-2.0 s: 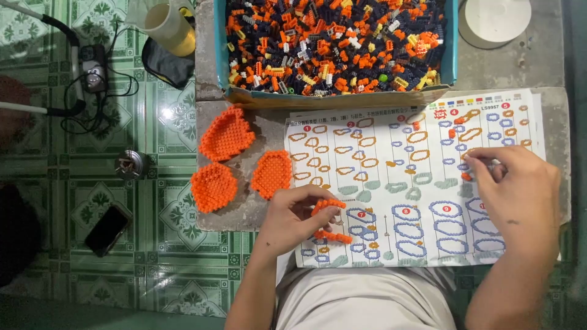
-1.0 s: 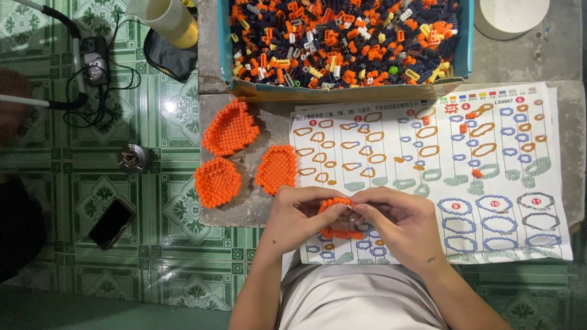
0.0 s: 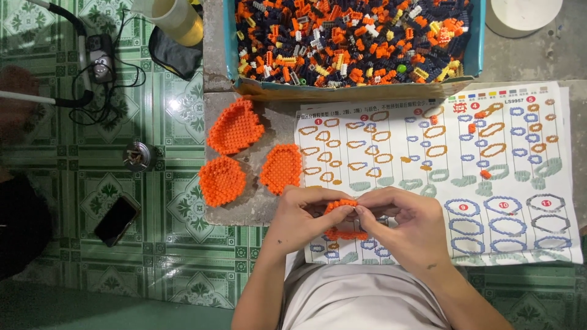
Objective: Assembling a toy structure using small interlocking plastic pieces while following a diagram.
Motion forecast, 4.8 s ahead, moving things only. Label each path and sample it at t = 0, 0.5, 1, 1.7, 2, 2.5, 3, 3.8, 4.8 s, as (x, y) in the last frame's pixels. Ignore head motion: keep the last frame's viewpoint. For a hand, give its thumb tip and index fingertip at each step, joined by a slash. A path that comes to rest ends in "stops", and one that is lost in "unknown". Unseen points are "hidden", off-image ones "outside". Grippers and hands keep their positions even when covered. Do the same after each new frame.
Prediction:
curved orange brick assembly: (341, 218) (340, 218) (339, 218) (336, 223) (335, 224) (339, 225) (336, 225) (360, 225) (361, 223)
small orange brick: (472, 128) (472, 128) (472, 128) (472, 128) (466, 137) (442, 160) (409, 195) (373, 214) (369, 216)
left hand: (349, 209)/(351, 202) (349, 209)/(352, 203) (350, 208)/(353, 203) (354, 217)/(353, 212) (352, 215)/(346, 212) (351, 227)/(350, 218) (335, 223)/(333, 218) (358, 222)/(362, 211) (359, 223)/(363, 213)
right hand: (357, 210)/(356, 204) (357, 211)/(356, 206) (358, 212)/(364, 211) (479, 141)/(478, 121) (471, 142)/(471, 135) (453, 170)/(441, 162) (410, 205)/(408, 199) (378, 226)/(375, 217) (372, 226)/(372, 217)

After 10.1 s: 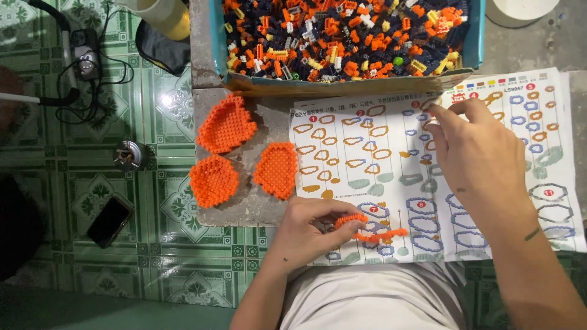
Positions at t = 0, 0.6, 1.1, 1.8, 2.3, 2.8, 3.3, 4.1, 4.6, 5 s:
curved orange brick assembly: (363, 230) (360, 232) (358, 233) (353, 228) stops
small orange brick: (421, 136) (415, 152) (380, 214) (369, 215) (364, 217) hidden hidden hidden hidden hidden
right hand: (432, 127)/(432, 112) (419, 159)/(411, 148) (384, 221)/(383, 219) (373, 221)/(373, 216) (368, 225)/(366, 218) (367, 224)/(364, 216) (367, 223)/(365, 216) (366, 222)/(365, 215) (366, 220)/(364, 213) (366, 225)/(370, 223)

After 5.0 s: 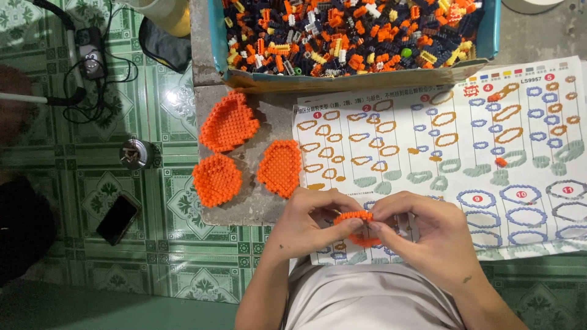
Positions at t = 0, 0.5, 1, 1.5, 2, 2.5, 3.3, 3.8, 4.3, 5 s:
small orange brick: (501, 162) (501, 162) (505, 166) (469, 174) (407, 205) (395, 204) (377, 208) (364, 211) (364, 211) hidden
right hand: (373, 225)/(377, 223) (374, 223)/(380, 221) (509, 167)/(517, 154) (466, 178)/(467, 168) (411, 207)/(410, 200) (401, 210)/(397, 199) (381, 211)/(376, 205) (370, 213)/(364, 206) (368, 213)/(363, 207) (370, 222)/(368, 210)

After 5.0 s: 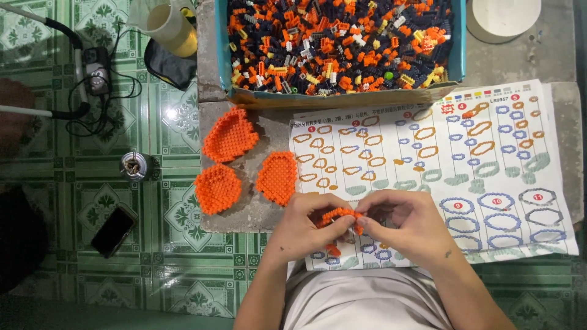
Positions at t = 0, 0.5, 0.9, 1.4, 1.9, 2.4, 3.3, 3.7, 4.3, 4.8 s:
curved orange brick assembly: (339, 223) (351, 221) (373, 210) (369, 213) (354, 212) (350, 214) (353, 211) stops
left hand: (354, 223)/(359, 213) (354, 223)/(358, 217) (354, 232)/(347, 229) (359, 255)/(361, 233) (353, 258)/(351, 239) (356, 264)/(357, 241) (358, 256)/(362, 236) (358, 250)/(362, 235) (358, 247)/(362, 230) (362, 249)/(365, 234)
right hand: (359, 225)/(358, 214) (371, 223)/(371, 211) (414, 216)/(413, 200) (407, 207)/(408, 199) (391, 218)/(388, 193) (381, 238)/(379, 194) (367, 259)/(372, 243) (368, 257)/(379, 242) (372, 255)/(386, 240) (368, 256)/(377, 248)

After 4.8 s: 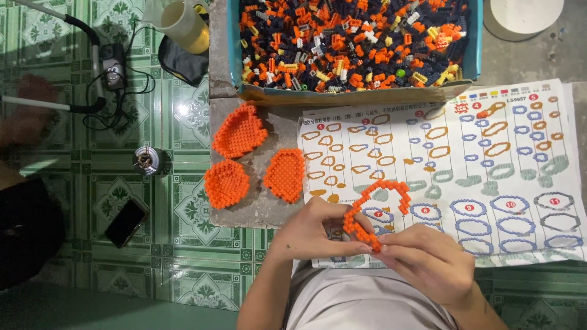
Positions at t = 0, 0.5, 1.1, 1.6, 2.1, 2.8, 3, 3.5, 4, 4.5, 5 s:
small orange brick: (482, 115) (482, 115) (482, 115) (477, 115) (477, 158) (467, 172) (464, 176) (457, 186) stops
small orange brick: hidden hidden hidden hidden hidden hidden hidden hidden hidden (334, 98) (398, 253)
right hand: (375, 256)/(384, 248) (374, 255)/(377, 250) (405, 267)/(402, 258) (486, 127)/(481, 112) (485, 162)/(480, 153) (414, 221)/(413, 221) (426, 214)/(418, 204) (447, 161)/(450, 148) (292, 58)/(270, 64) (332, 103)/(328, 104) (400, 259)/(399, 245)

